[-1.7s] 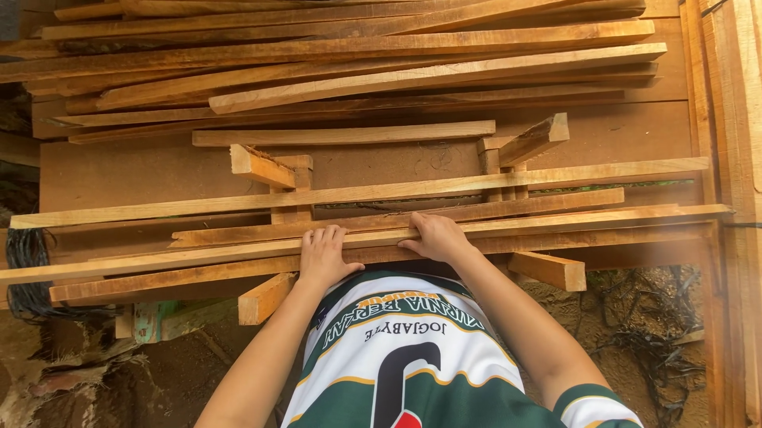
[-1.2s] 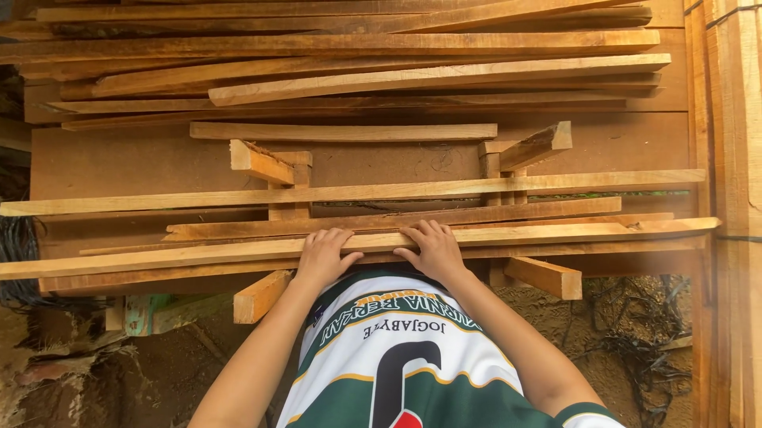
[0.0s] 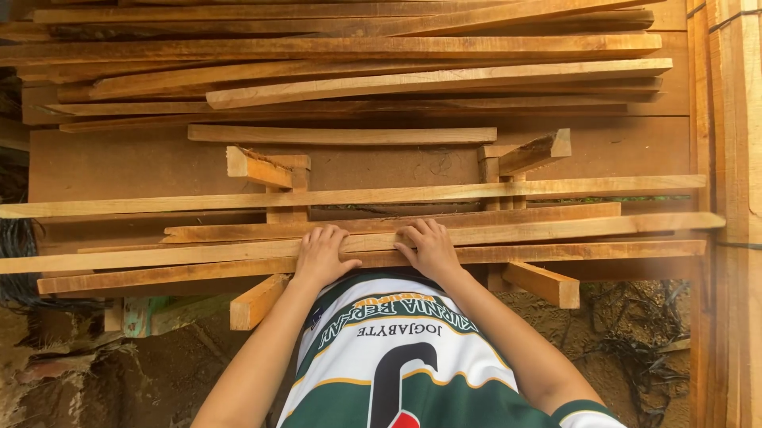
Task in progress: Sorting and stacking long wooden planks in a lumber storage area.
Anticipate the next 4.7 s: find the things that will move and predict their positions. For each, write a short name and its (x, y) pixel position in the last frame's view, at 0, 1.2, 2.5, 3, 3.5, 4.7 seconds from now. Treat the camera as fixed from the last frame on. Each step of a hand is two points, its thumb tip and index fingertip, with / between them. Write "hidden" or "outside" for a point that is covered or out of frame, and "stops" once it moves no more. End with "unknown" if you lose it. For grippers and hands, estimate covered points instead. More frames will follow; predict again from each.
long orange-brown saw-marked plank: (327, 48) (327, 48) (327, 48) (382, 26) (397, 196) (360, 228)
left hand: (356, 264)/(345, 235) (353, 270)/(347, 234) (352, 58)/(343, 41) (335, 25)/(321, 6) (376, 211)/(366, 191) (368, 241)/(363, 222)
right hand: (397, 245)/(401, 232) (386, 226)/(410, 222) (396, 56)/(406, 32) (408, 22)/outside (435, 202)/(444, 176) (416, 233)/(422, 219)

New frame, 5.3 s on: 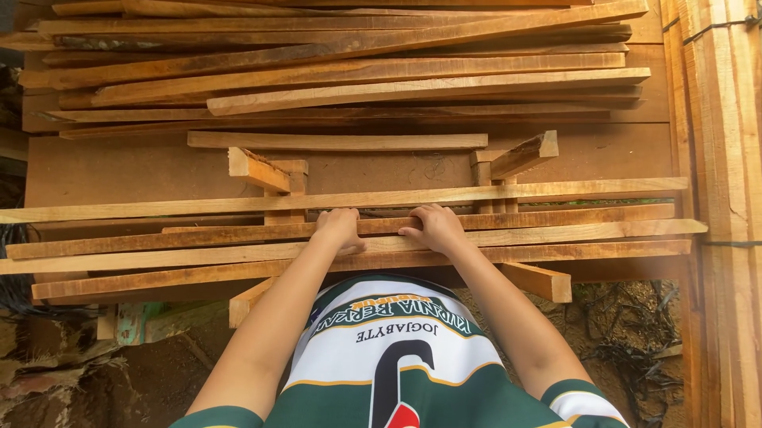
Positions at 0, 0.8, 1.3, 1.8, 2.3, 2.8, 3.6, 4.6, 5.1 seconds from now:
long orange-brown saw-marked plank: (351, 227) (355, 230) (355, 232) (351, 243) (349, 266) (349, 268) (344, 266) (351, 264) (351, 264)
long plank with dark stain: (345, 48) (345, 48) (345, 48) (345, 48) (345, 48) (345, 48) (345, 48) (345, 48) (348, 64)
left hand: (364, 247)/(354, 223) (360, 247)/(353, 227) (358, 247)/(354, 226) (357, 258)/(355, 233) (353, 277)/(355, 256) (359, 278)/(356, 257) (381, 270)/(370, 257) (377, 155)/(375, 161) (314, 61)/(298, 46)
right hand: (404, 231)/(412, 218) (394, 236)/(402, 220) (399, 242)/(403, 222) (400, 254)/(402, 235) (404, 273)/(400, 253) (394, 269)/(401, 251) (379, 239)/(393, 223) (376, 160)/(377, 162) (393, 51)/(401, 26)

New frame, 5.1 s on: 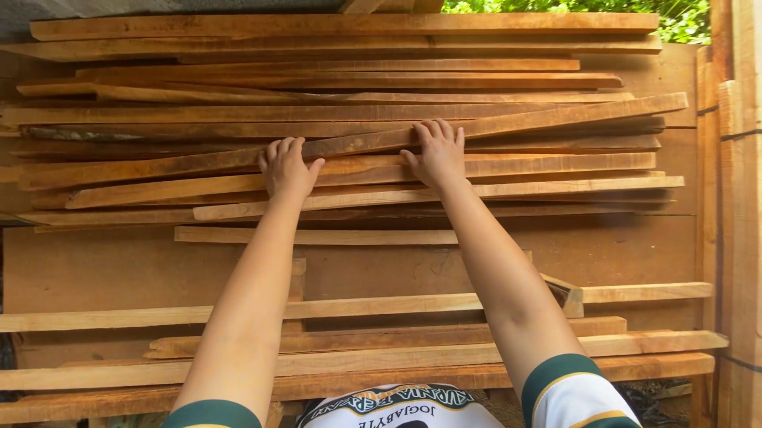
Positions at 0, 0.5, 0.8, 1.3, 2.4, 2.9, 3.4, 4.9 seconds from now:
brown plank with square end: (327, 113) (327, 113) (327, 113) (348, 108) (366, 349) (359, 340) (362, 346) (366, 345)
long plank with dark stain: (355, 144) (364, 167) (365, 176) (363, 184) stops
orange plank with slanted tip: (360, 171) (367, 183) (368, 197) stops
left hand: (319, 160)/(301, 142) (320, 152)/(308, 167) (322, 155)/(308, 153) (318, 129)/(299, 98) (345, 369)/(325, 365) (355, 351)/(346, 328) (353, 361)/(345, 334) (370, 366)/(355, 341)
right hand: (405, 154)/(415, 126) (405, 158)/(424, 153) (408, 153)/(424, 152) (409, 133)/(432, 95) (410, 365)/(440, 365) (403, 357)/(413, 332) (398, 361)/(410, 342) (383, 359)/(402, 339)

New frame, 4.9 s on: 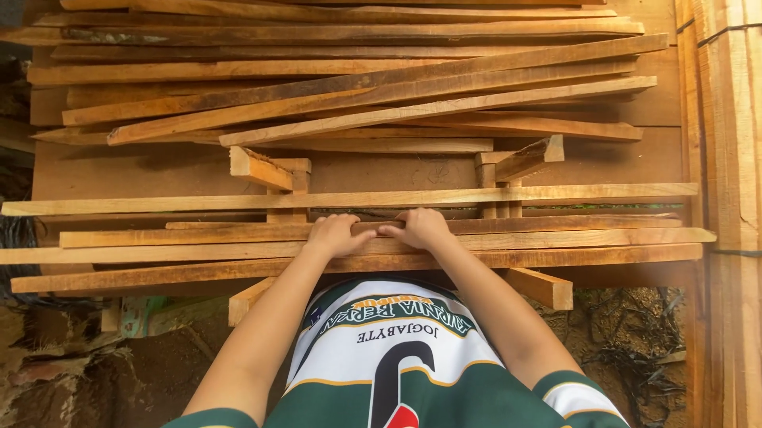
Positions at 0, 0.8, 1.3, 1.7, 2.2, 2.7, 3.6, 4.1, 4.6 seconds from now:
long pale yellow plank: (355, 200) (355, 200) (355, 200) (356, 200) (364, 240) (364, 255) stops
left hand: (370, 233)/(356, 224) (351, 220)/(343, 231) (357, 217)/(353, 220) (339, 211)/(337, 193) (337, 252)/(335, 234) (347, 285)/(340, 245) (341, 262)/(332, 249) (355, 276)/(342, 248) (347, 267)/(347, 247)
right hand: (383, 230)/(400, 224) (383, 217)/(403, 225) (385, 216)/(390, 214) (397, 207)/(394, 191) (395, 247)/(395, 229) (388, 262)/(391, 246) (386, 257)/(392, 247) (384, 261)/(394, 246) (381, 266)/(383, 245)

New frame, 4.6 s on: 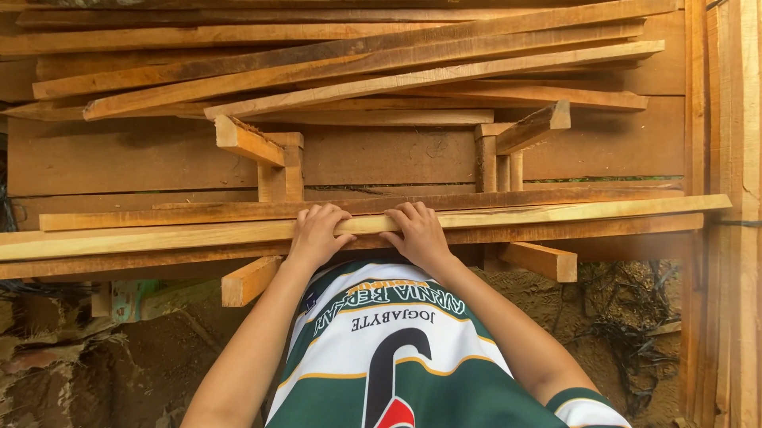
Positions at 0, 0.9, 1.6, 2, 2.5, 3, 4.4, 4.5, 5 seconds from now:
left hand: (350, 238)/(349, 218) (362, 198)/(348, 202) (357, 216)/(356, 207) (362, 235)/(355, 220) (362, 235)/(359, 218) (364, 234)/(363, 216) (387, 185)/(369, 188) (380, 166)/(371, 163) (352, 94)/(356, 42)
right hand: (385, 236)/(387, 215) (386, 197)/(405, 200) (390, 227)/(390, 205) (391, 230)/(397, 217) (383, 230)/(394, 220) (384, 233)/(387, 214) (384, 175)/(397, 184) (385, 159)/(393, 162) (434, 62)/(413, 22)

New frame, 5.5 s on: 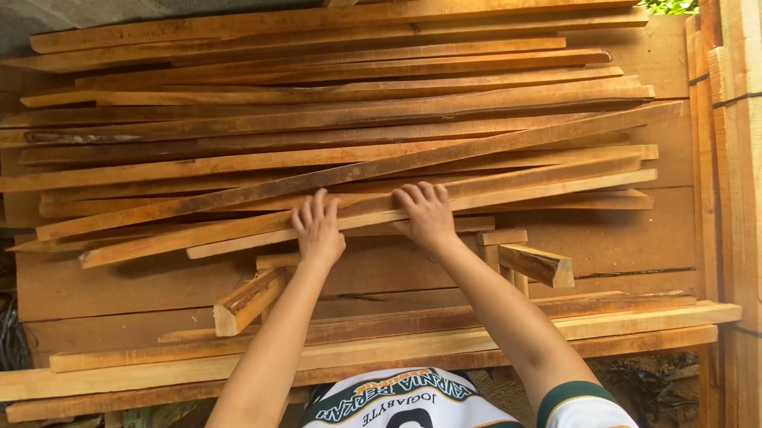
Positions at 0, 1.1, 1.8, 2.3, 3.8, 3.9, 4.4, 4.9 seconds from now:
long golden-orange plank: (321, 157) (344, 155) (385, 250) (376, 364) (367, 347) (368, 347) (369, 344) (375, 344)
orange plank with slanted tip: (367, 206) (350, 213) stops
shorter curved pale plank: (426, 209) (422, 228) stops
left hand: (339, 235)/(336, 203) (327, 171)/(316, 152) (357, 278)/(352, 248) (348, 407)/(341, 379) (371, 387)/(350, 351) (369, 384)/(351, 350) (369, 379)/(351, 345) (370, 385)/(353, 353)
right hand: (395, 227)/(396, 191) (411, 166)/(418, 143) (403, 300)/(418, 260) (402, 418)/(406, 382) (396, 345)/(412, 341) (400, 342)/(412, 338) stops

